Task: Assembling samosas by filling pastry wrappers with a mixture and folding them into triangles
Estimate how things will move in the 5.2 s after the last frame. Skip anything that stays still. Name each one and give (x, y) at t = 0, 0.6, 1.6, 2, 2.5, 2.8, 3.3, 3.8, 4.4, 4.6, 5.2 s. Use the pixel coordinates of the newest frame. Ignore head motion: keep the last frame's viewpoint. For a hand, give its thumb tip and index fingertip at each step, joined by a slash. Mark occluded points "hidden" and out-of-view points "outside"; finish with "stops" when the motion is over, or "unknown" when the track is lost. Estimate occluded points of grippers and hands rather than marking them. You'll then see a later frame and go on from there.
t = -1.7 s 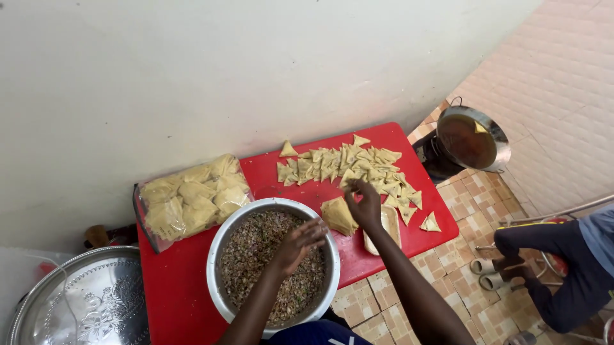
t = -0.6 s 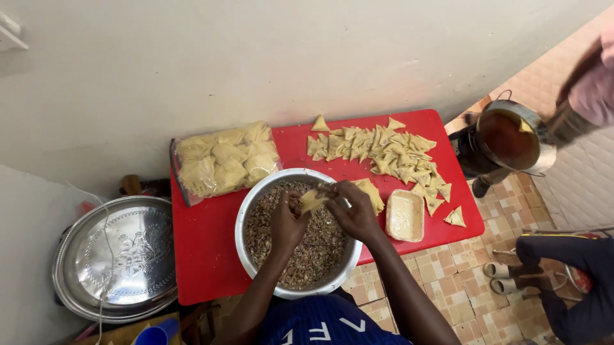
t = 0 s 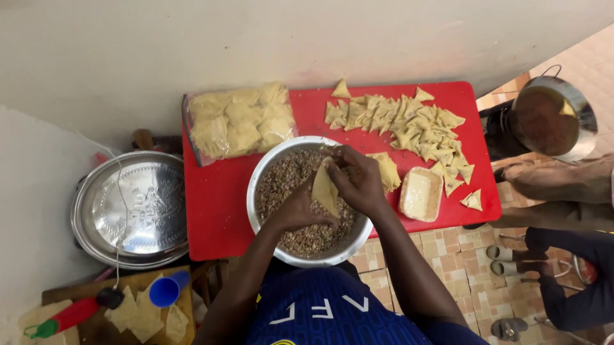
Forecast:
pastry wrapper / samosa: (324, 189) (315, 182) (278, 184) (280, 188) (298, 192) (308, 203) (315, 207) (320, 190) (309, 181) (311, 187) (314, 189)
metal spoon: hidden hidden hidden (340, 201) (346, 180) (333, 220) stops
left hand: (334, 221)/(326, 173) (331, 190)/(336, 167) (292, 205)/(297, 175) (296, 209)/(291, 181) (308, 209)/(310, 184) (321, 226)/(323, 192) (328, 223)/(332, 196) (330, 217)/(329, 195) (323, 208)/(323, 196) (324, 208)/(327, 203) (335, 204)/(338, 194)
right hand: (326, 165)/(328, 162) (330, 161)/(328, 152) (314, 236)/(311, 231) (352, 205)/(348, 197) (349, 194)/(346, 189) (312, 191)/(318, 179) (322, 199)/(319, 187) (332, 169)/(335, 168) (332, 206)/(320, 187) (323, 214)/(308, 202) (323, 201)/(325, 197)

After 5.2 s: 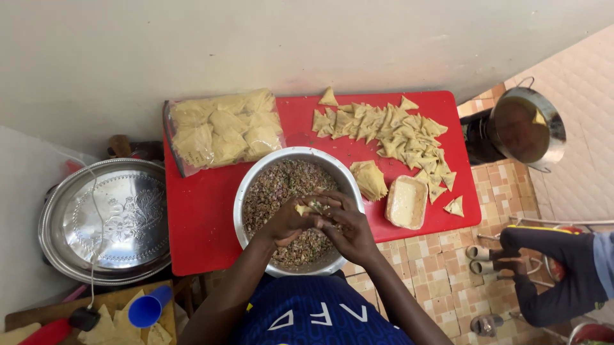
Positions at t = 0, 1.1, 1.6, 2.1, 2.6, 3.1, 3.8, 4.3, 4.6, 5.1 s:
pastry wrapper / samosa: (306, 209) (340, 187) (340, 197) (341, 210) (339, 196) (377, 171) (366, 148) stops
pastry wrapper / samosa: hidden hidden hidden hidden hidden hidden (370, 173) (357, 164) (344, 183) (323, 186)
left hand: (327, 223)/(329, 212) (346, 191)/(341, 182) (344, 199)/(343, 187) (341, 211)/(343, 193) (351, 201)/(343, 181) (385, 182)/(370, 179) (379, 153)/(372, 141) (355, 177)/(357, 156) (336, 196)/(331, 175) (318, 193)/(315, 176)
right hand: (315, 221)/(317, 217) (386, 221)/(393, 213) (404, 201)/(418, 206) (341, 233)/(351, 207) (339, 213)/(355, 188) (405, 212)/(419, 193) (379, 184)/(375, 174) (384, 159)/(384, 152) (357, 180)/(361, 164) (325, 190)/(329, 171)

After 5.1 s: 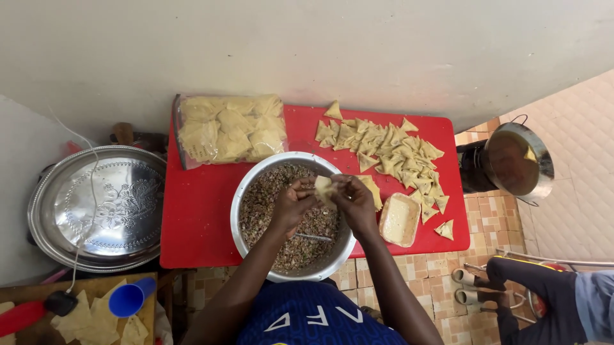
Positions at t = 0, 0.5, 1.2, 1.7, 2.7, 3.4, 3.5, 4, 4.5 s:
pastry wrapper / samosa: (324, 191) (312, 192) (299, 210) (276, 205) (281, 210) (304, 227) (305, 222) (295, 194) (303, 195)
metal spoon: (313, 237) (313, 237) (313, 237) (312, 225) (309, 199) (311, 219) (312, 221) (313, 233) (313, 233)
left hand: (319, 197)/(317, 181) (307, 200)/(301, 189) (313, 225)/(312, 198) (286, 224)/(279, 188) (298, 227)/(287, 194) (316, 238)/(315, 219) (318, 238)/(317, 220) (308, 213)/(308, 199) (303, 210)/(307, 199)
right hand: (326, 194)/(332, 177) (320, 191)/(325, 183) (310, 180)/(312, 176) (309, 237)/(307, 233) (319, 214)/(320, 214) (309, 203)/(308, 203) (308, 198)/(308, 194) (318, 220)/(307, 191) (309, 204)/(314, 200)

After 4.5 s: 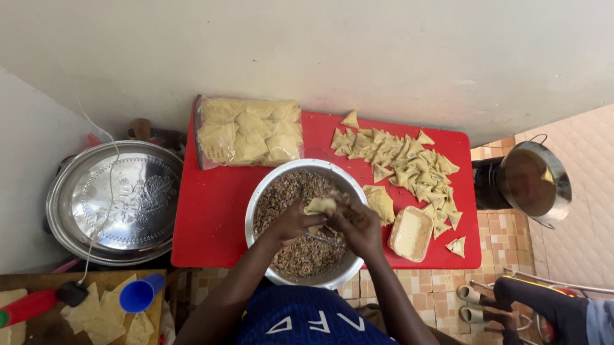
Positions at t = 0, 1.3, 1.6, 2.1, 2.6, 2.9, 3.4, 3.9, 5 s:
pastry wrapper / samosa: (320, 206) (366, 204) (357, 207) (370, 218) (345, 202) (370, 212) (440, 197) hidden hidden
left hand: (320, 221)/(324, 209) (366, 207)/(362, 198) (365, 208)/(360, 200) (368, 228)/(369, 208) (340, 196)/(338, 185) (383, 226)/(380, 212) (437, 205)/(431, 198) (424, 185)/(427, 173) (372, 199)/(355, 180)
right hand: (327, 216)/(332, 212) (388, 245)/(396, 240) (388, 243)/(403, 244) (397, 233)/(411, 219) (339, 223)/(357, 219) (372, 224)/(391, 209) (447, 257)/(452, 247) (425, 243)/(428, 235) (393, 194)/(396, 188)

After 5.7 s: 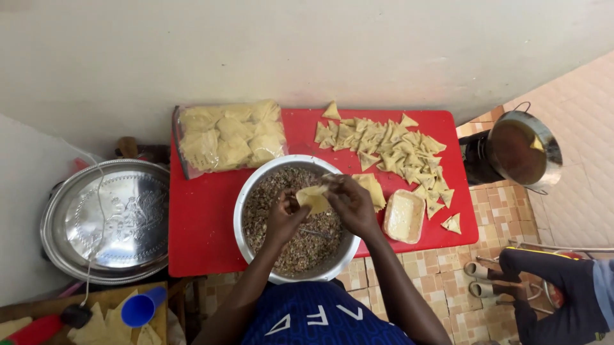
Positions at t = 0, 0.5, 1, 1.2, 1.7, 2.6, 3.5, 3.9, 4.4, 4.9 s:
pastry wrapper / samosa: (314, 198) (302, 208) (292, 213) (284, 212) (270, 210) (282, 219) (299, 225) (305, 209) (300, 209) (300, 219)
left hand: (310, 207)/(299, 195) (299, 218)/(302, 193) (300, 241)/(296, 204) (289, 237)/(284, 197) (275, 234)/(272, 195) (283, 235)/(286, 201) (298, 251)/(301, 210) (317, 234)/(314, 218) (316, 226)/(316, 219) (314, 249)/(320, 222)
right hand: (321, 192)/(326, 188) (312, 192)/(315, 184) (314, 229)/(317, 229) (305, 233)/(306, 228) (328, 240)/(321, 238) (313, 248)/(309, 244) (308, 232)/(318, 206) (334, 213)/(334, 214) (315, 235)/(305, 213) (315, 222)/(314, 228)

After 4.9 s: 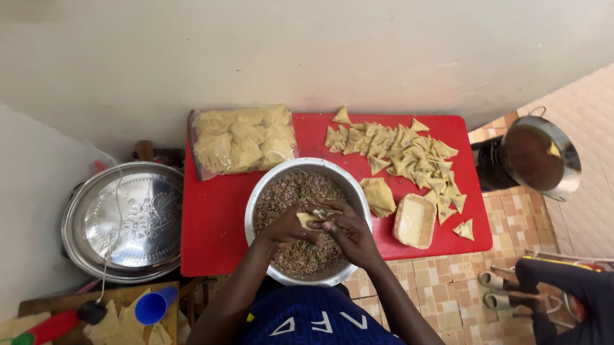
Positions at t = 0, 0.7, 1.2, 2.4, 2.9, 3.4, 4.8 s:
pastry wrapper / samosa: (310, 220) (352, 208) (369, 204) (395, 203) (455, 160) hidden hidden
pastry wrapper / samosa: hidden hidden hidden hidden hidden (382, 192) (318, 204)
left hand: (323, 250)/(330, 224) (353, 204)/(352, 200) (375, 205)/(374, 197) (399, 217)/(398, 209) (456, 172)/(455, 162) (404, 167)/(405, 156) (315, 205)/(302, 193)
right hand: (324, 223)/(323, 229) (404, 246)/(410, 235) (396, 235)/(404, 233) (400, 215)/(415, 203) (457, 234)/(461, 227) (386, 208)/(383, 201) (323, 201)/(329, 191)

